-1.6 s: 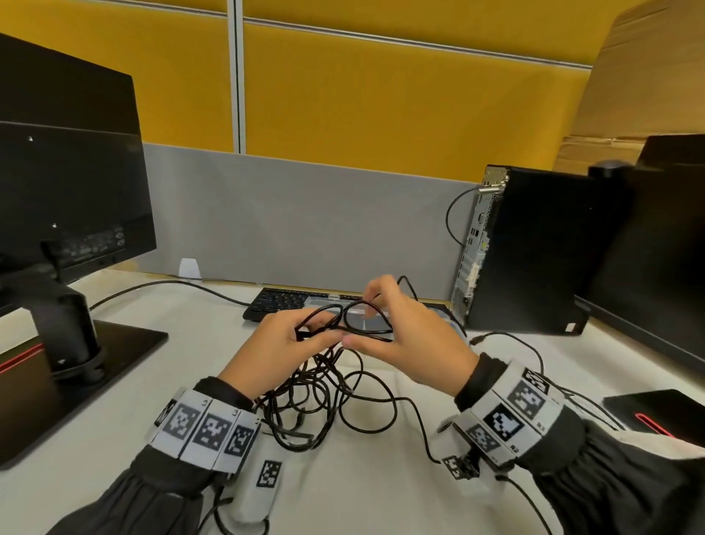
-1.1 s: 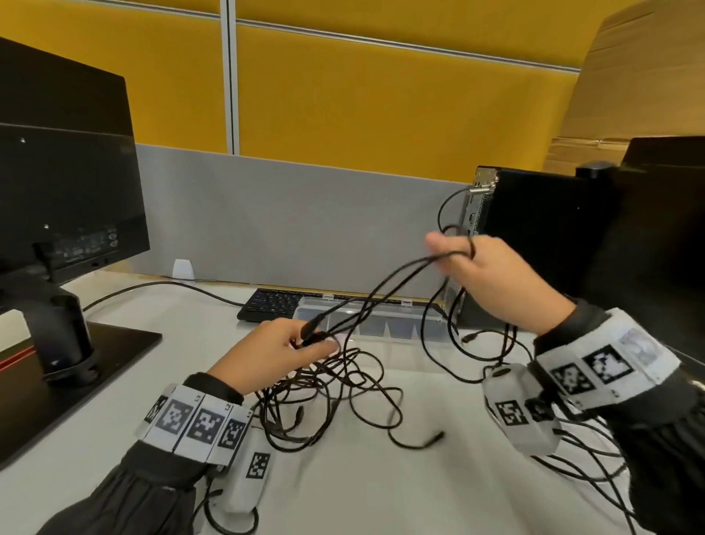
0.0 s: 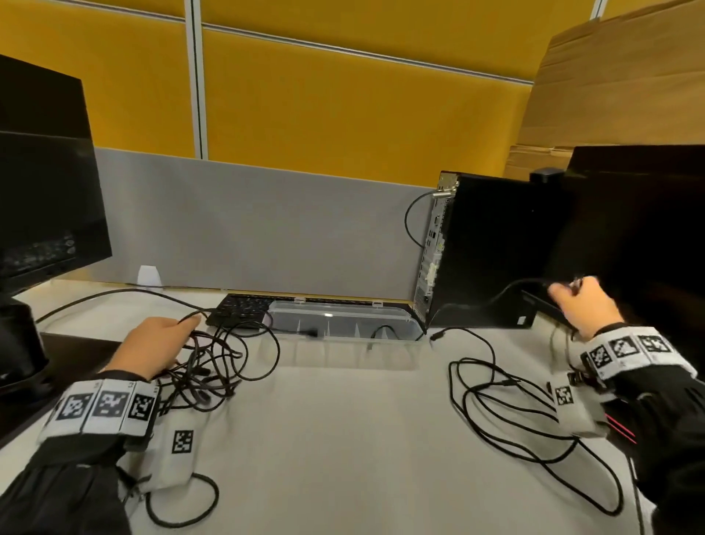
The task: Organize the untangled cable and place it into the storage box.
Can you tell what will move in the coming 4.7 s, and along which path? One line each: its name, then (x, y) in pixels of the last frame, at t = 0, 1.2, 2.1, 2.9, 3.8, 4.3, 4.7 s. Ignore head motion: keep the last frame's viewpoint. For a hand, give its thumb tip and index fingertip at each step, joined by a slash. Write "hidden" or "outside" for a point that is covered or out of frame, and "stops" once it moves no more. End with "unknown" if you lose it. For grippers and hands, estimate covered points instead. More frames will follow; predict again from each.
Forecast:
tangled black cable bundle: (211, 364) (282, 366) (276, 379) (262, 373) (259, 375) (256, 393) (261, 412)
black USB cable: (518, 287) (511, 369) hidden hidden hidden hidden hidden
left hand: (200, 314)/(189, 350) (282, 312)/(259, 315) (275, 335)/(273, 314) (265, 315)/(272, 307) (254, 327)/(248, 339) (261, 330)/(254, 335) (269, 329)/(258, 333)
right hand: (549, 283)/(565, 293) (358, 322)/(341, 342) (452, 283)/(443, 292) (283, 301)/(293, 286) (514, 196)/(508, 189) (223, 355)/(244, 369) (205, 394)/(213, 400)

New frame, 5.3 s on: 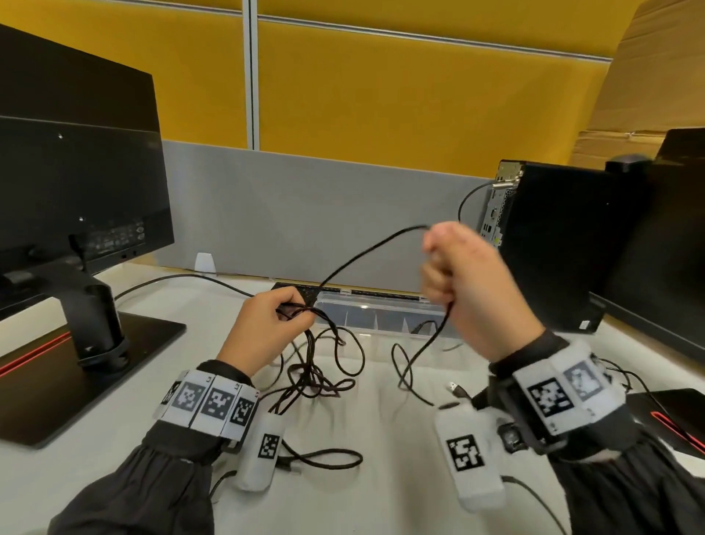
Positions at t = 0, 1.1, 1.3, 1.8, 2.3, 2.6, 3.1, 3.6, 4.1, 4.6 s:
tangled black cable bundle: (314, 370) (336, 377) (349, 377) (347, 367) (349, 363) (352, 369) (345, 384) (351, 370) (361, 382) (362, 374)
left hand: (312, 312)/(305, 318) (347, 330)/(336, 314) (349, 347)/(347, 302) (334, 309)/(335, 307) (316, 287)/(317, 310) (335, 288)/(343, 323) (328, 318)/(325, 313) (252, 286)/(270, 277) (358, 332)/(364, 305) (354, 315)/(363, 273)
right hand: (436, 228)/(428, 250) (349, 318)/(353, 337) (374, 304)/(369, 327) (401, 309)/(390, 333) (413, 309)/(398, 328) (374, 329)/(357, 329) (378, 340)/(356, 328) (395, 326)/(380, 319) (395, 311)/(384, 305) (372, 334)/(372, 329)

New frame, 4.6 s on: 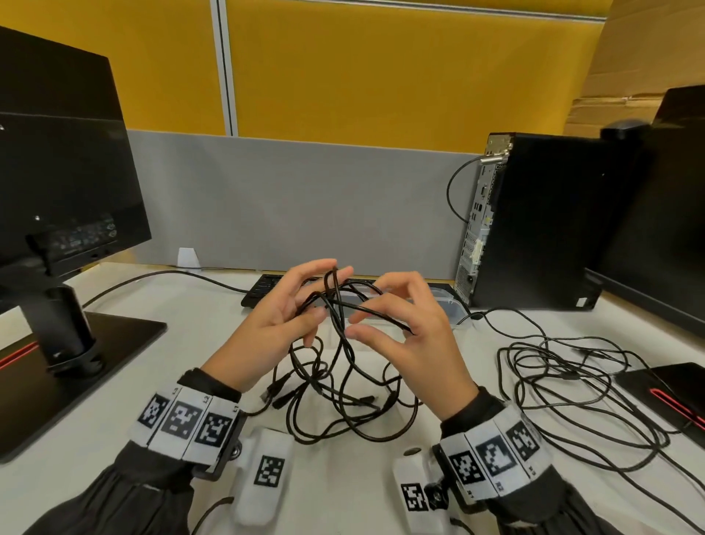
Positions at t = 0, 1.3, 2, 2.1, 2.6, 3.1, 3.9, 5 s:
tangled black cable bundle: (339, 370) (312, 333) (326, 329) (329, 326) (336, 332) (335, 325) (361, 332) (374, 336)
left hand: (330, 307)/(338, 261) (276, 276)/(264, 228) (280, 279)/(268, 234) (279, 279)/(266, 235) (291, 286)/(290, 253) (287, 285)/(274, 237) (194, 258)/(185, 241) (305, 285)/(297, 284)
right hand: (347, 326)/(349, 320) (374, 321)/(376, 328) (415, 285)/(405, 305) (422, 282)/(412, 304) (435, 275)/(429, 306) (420, 283)/(407, 303) (477, 271)/(458, 280) (487, 273)/(468, 276)

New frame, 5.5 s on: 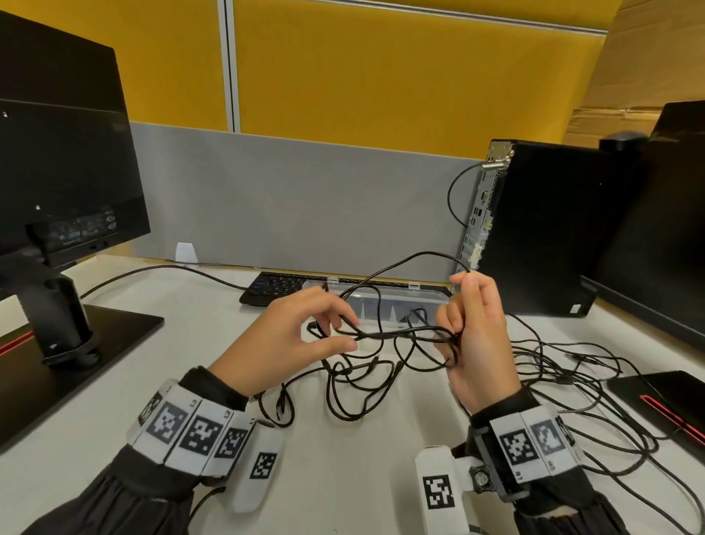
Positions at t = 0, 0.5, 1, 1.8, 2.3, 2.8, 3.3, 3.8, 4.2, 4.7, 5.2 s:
tangled black cable bundle: (377, 344) (324, 359) (310, 373) (319, 380) (277, 354) (265, 354) (288, 359) (276, 350) (284, 334) (288, 353) (282, 364)
black USB cable: hidden hidden hidden hidden (421, 227) (492, 279) (425, 262) (352, 244) (530, 260) (542, 246) (555, 230)
left hand: (360, 342)/(360, 323) (306, 285)/(302, 287) (293, 296)/(299, 285) (332, 313)/(314, 307) (268, 293)/(274, 280) (256, 273)/(241, 293) (292, 302)/(259, 298) (270, 288)/(228, 291) (270, 281)/(242, 292) (291, 292)/(243, 292) (287, 289)/(249, 294)
right hand: (469, 276)/(449, 280) (424, 299)/(419, 306) (539, 231)/(530, 242) (350, 290)/(351, 280) (507, 197)/(510, 208) (619, 244)/(614, 251) (376, 285)/(354, 236) (367, 246)/(376, 268) (550, 276)/(556, 267) (324, 303)/(306, 274) (296, 342)/(287, 337)

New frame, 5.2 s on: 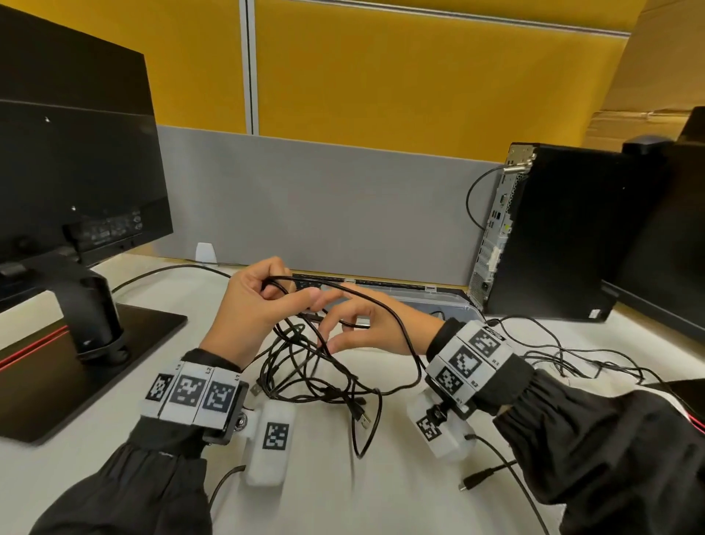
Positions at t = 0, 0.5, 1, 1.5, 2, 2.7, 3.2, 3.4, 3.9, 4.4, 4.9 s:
tangled black cable bundle: (314, 364) (301, 351) (317, 364) (353, 348) (380, 361) (391, 372) (394, 375) (398, 364) (386, 358) (392, 374) (410, 373)
black USB cable: (583, 235) (601, 216) (585, 374) hidden hidden hidden hidden hidden hidden hidden hidden
thick black USB cable: hidden hidden hidden hidden hidden hidden hidden hidden hidden (363, 357) (363, 334)
left hand: (319, 290)/(281, 295) (279, 277)/(257, 279) (283, 265)/(282, 277) (311, 325)/(342, 269) (324, 297)/(351, 288) (339, 300)/(348, 288) (346, 283)/(328, 286) (374, 343)/(351, 311) (333, 301)/(357, 302) (343, 338)/(349, 337) (318, 307)/(324, 314)
right hand: (323, 342)/(315, 338) (636, 217)/(632, 226) (598, 269)/(597, 258) (350, 356)/(341, 340) (407, 315)/(400, 324) (407, 316)/(400, 322) (399, 319)/(392, 323) (410, 314)/(402, 316) (411, 344)/(417, 344) (396, 366)/(394, 362) (448, 323)/(439, 301)

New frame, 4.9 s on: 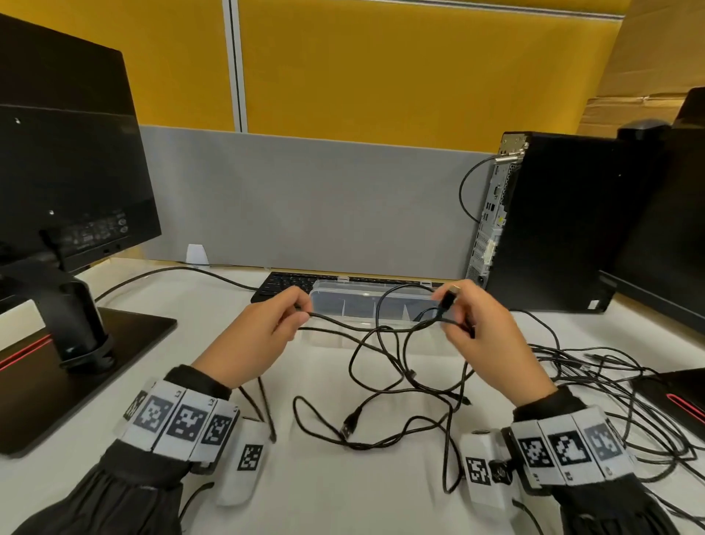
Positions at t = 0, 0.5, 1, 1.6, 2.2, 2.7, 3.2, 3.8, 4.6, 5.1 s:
tangled black cable bundle: (391, 375) (435, 377) (426, 378) (426, 378) (426, 378) (426, 378) (426, 378) (426, 378) (441, 393) (428, 379)
thick black USB cable: (352, 333) (350, 328) (296, 320) (299, 320) (364, 202) (514, 150) (429, 199) (503, 207) (589, 193) outside
left hand: (305, 307)/(312, 314) (276, 274)/(281, 292) (261, 268)/(273, 275) (268, 272)/(263, 279) (402, 318)/(376, 218) (350, 248)/(349, 278) (375, 198)/(392, 213) (467, 341)/(448, 280) (411, 301)/(432, 308) (367, 342)/(379, 347)
right hand: (440, 319)/(430, 296) (514, 297)/(500, 280) (395, 306)/(394, 280) (294, 343)/(289, 399) (372, 171)/(366, 219) outside (367, 298)/(364, 281) (542, 141)/(532, 179) (659, 127)/(634, 167) outside

